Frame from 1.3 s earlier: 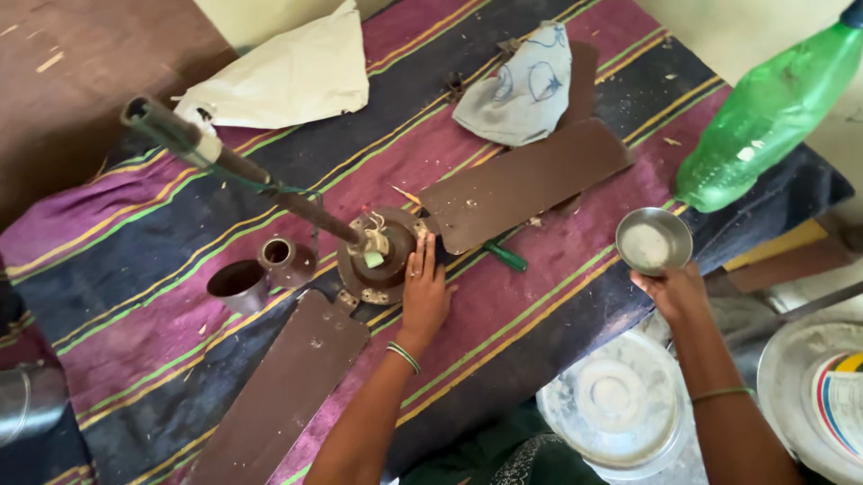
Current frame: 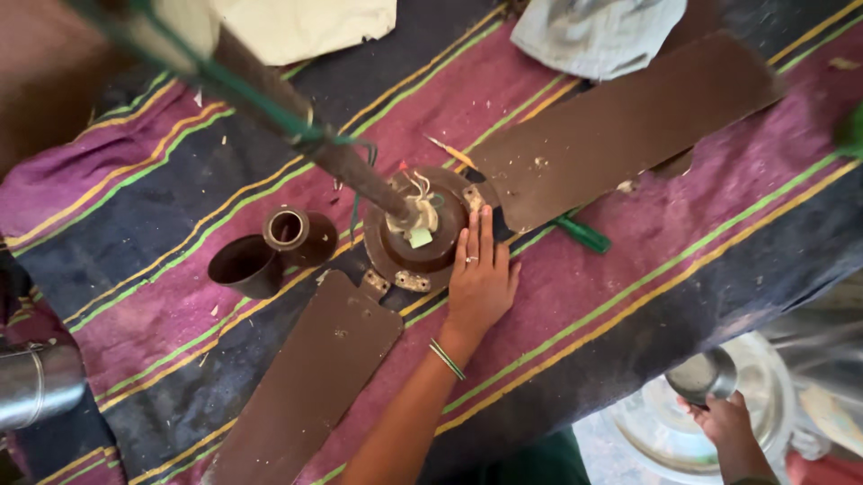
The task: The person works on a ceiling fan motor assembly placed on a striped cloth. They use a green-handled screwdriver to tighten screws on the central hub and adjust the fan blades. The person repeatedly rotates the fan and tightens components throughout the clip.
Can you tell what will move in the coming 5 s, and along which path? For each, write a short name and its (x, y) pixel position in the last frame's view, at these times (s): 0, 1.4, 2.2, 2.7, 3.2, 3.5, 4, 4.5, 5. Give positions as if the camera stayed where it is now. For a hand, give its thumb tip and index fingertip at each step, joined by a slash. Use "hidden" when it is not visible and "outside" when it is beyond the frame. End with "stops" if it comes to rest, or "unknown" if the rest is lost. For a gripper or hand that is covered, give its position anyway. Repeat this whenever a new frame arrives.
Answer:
small steel bowl: (701, 375) hidden (662, 361) stops
left hand: (518, 263)/(500, 246) (485, 262)/(493, 238) (482, 260)/(490, 231) (478, 260)/(481, 218) (479, 260)/(477, 218) stops
right hand: (701, 382)/(700, 364) (454, 162)/(464, 163) (488, 153)/(488, 148) (481, 159)/(479, 146) stops

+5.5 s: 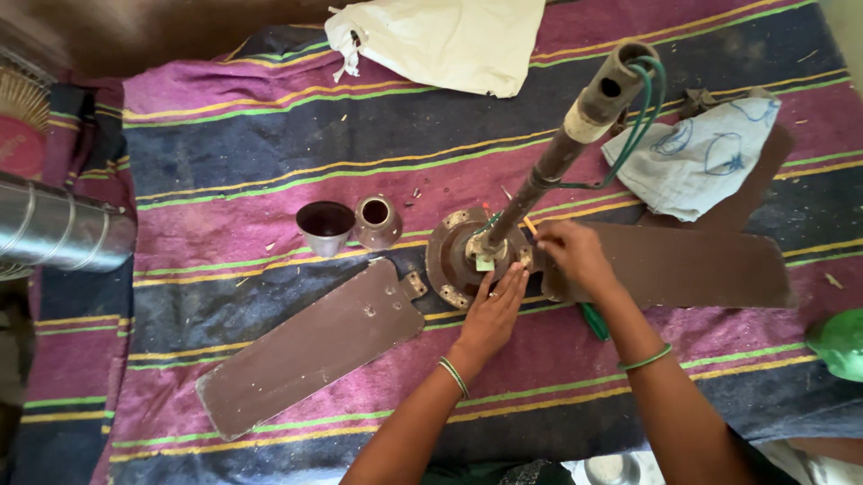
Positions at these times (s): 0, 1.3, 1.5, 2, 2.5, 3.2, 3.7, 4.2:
right hand: (541, 244)/(540, 234) (537, 269)/(534, 259) (534, 271)/(532, 263) (531, 270)/(529, 264) (538, 271)/(530, 259) (529, 260)/(533, 259) (537, 278)/(530, 264) (531, 266)/(532, 260)

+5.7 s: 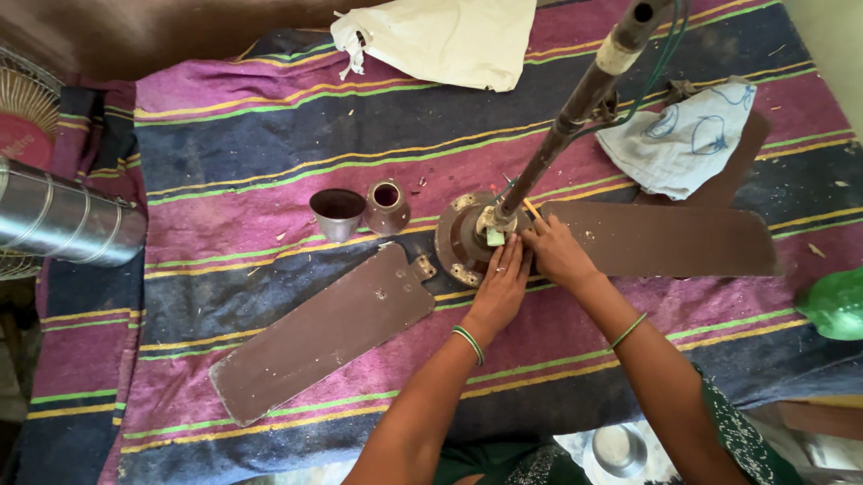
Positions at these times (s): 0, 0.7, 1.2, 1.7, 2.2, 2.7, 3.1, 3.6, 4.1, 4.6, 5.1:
left hand: (518, 278)/(525, 248) (517, 278)/(524, 246) (516, 279)/(524, 247) (517, 279)/(522, 260) (511, 287)/(522, 255) (438, 315)/(443, 298) (431, 323)/(434, 306) (429, 342)/(435, 326) (422, 344)/(428, 333) (478, 319)/(483, 309) (484, 314)/(479, 310)
right hand: (537, 250)/(526, 238) (538, 245)/(532, 241) (532, 246)/(531, 235) (535, 246)/(530, 238) (538, 247)/(543, 242) (506, 300)/(507, 291) (494, 298)/(501, 289) (492, 288)/(502, 282) (502, 292)/(502, 293) (520, 318)/(524, 306) (511, 309)/(508, 301)

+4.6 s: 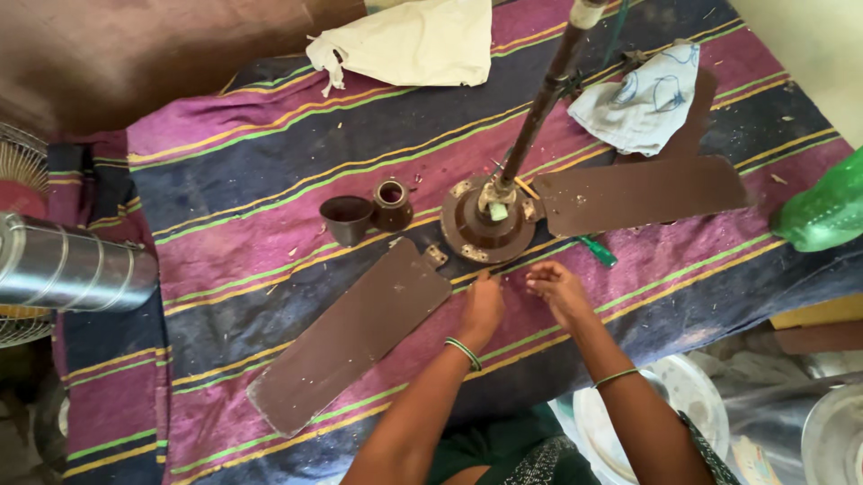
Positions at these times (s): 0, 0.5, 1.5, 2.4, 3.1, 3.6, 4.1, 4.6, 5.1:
left hand: (498, 289)/(500, 280) (503, 283)/(498, 280) (534, 212)/(528, 207) (533, 240)/(530, 207) (533, 237)/(532, 205) (532, 236)/(535, 208) stops
right hand: (534, 283)/(536, 271) (525, 275)/(520, 270) (535, 200)/(536, 199) (522, 201)/(522, 195) (529, 203)/(523, 195) (529, 202)/(524, 195) (529, 201)/(526, 195) (587, 174)/(584, 172) (584, 180)/(586, 178)

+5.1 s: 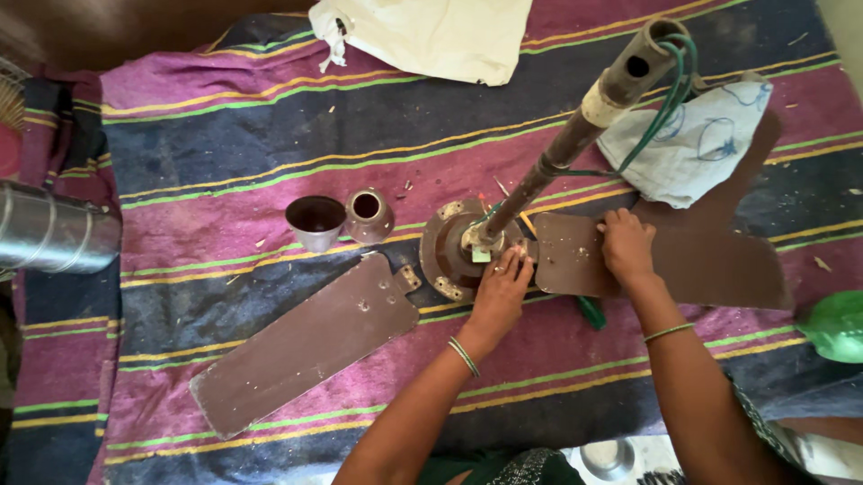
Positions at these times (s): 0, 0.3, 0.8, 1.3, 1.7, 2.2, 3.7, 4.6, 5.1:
right hand: (601, 226)/(605, 224) (593, 221)/(597, 219) (595, 219)/(597, 219) (591, 218)/(593, 218) (530, 238)/(527, 227) (529, 243)/(525, 235) (532, 248)/(530, 232) (514, 236)/(528, 246) (526, 248)/(520, 235)

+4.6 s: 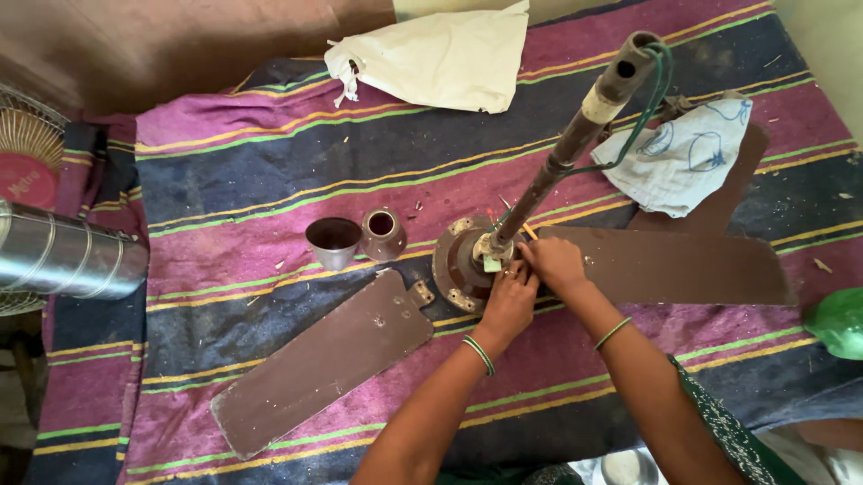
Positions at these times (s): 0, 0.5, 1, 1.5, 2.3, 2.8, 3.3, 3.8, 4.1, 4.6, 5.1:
left hand: (527, 291)/(535, 273) (527, 292)/(536, 270) (525, 294)/(530, 277) (525, 295)/(533, 269) (526, 296)/(534, 269) (525, 300)/(526, 295) (514, 315)/(525, 288) (452, 337)/(452, 314) (423, 352)/(424, 326) (393, 366)/(395, 331) (394, 368)/(395, 339)
right hand: (519, 247)/(533, 256) (531, 258)/(524, 246) (531, 261)/(529, 252) (535, 241)/(539, 252) (538, 258)/(524, 247) (525, 257)/(533, 258) (560, 293)/(568, 296) (544, 308)/(552, 307) (535, 309)/(542, 305) (528, 321)/(531, 314) (600, 343)/(599, 334)

